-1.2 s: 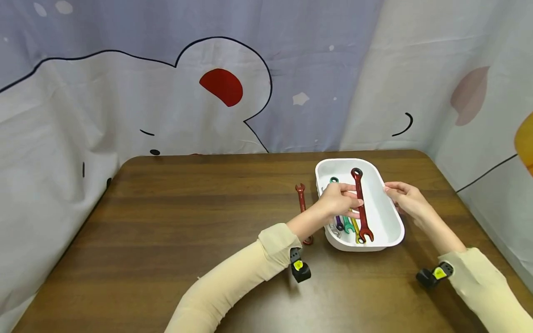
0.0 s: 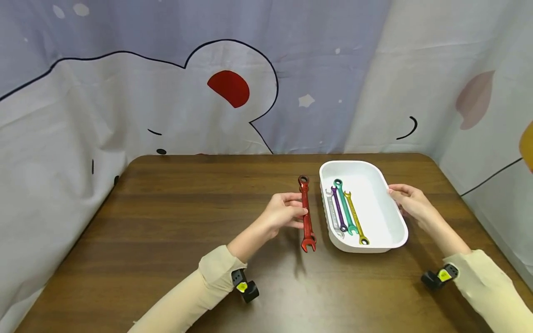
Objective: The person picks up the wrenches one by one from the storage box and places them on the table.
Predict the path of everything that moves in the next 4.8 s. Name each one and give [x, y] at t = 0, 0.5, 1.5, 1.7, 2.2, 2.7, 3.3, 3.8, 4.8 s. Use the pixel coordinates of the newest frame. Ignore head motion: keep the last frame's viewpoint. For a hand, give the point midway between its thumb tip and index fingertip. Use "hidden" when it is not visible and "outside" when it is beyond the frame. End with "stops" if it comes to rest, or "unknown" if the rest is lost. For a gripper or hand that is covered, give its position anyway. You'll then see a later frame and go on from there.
large red wrench: [306, 213] [289, 210] [294, 213] stops
left hand: [303, 202] [287, 201] [291, 203] [291, 203] [293, 204] [293, 205] [292, 204] [292, 205] [297, 202]

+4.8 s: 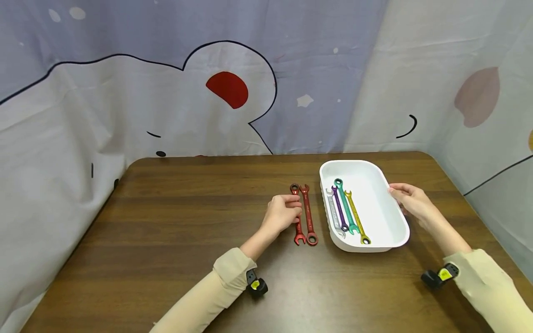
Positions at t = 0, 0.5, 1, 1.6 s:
left hand: [297, 203] [311, 202] [327, 201] unknown

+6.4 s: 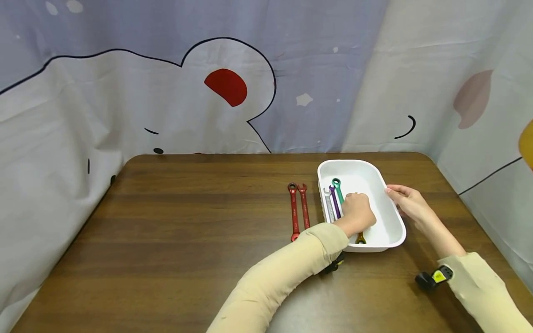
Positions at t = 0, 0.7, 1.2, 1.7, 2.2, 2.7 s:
yellow wrench: [355, 218] [358, 218] [359, 217] [362, 213] [364, 209] [367, 204]

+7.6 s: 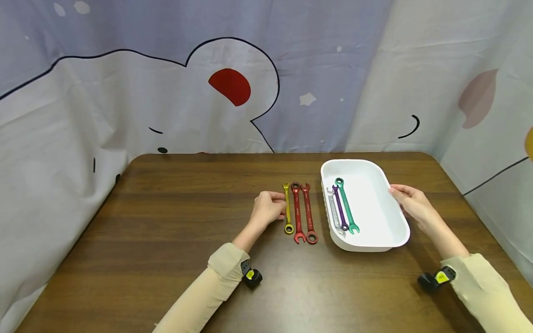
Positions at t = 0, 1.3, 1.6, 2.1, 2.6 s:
left hand: [283, 199] [326, 205] [335, 204] [340, 203] [342, 198]

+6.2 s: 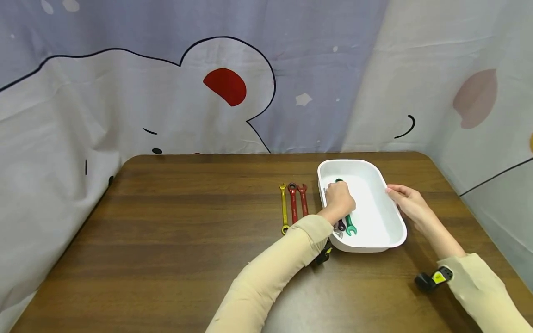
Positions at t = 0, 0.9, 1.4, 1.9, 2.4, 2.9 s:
green wrench: [346, 207] [342, 204] [343, 204] [348, 203] [359, 203] hidden
left hand: [343, 198] [342, 195] [341, 195] [345, 196] [355, 190] unknown

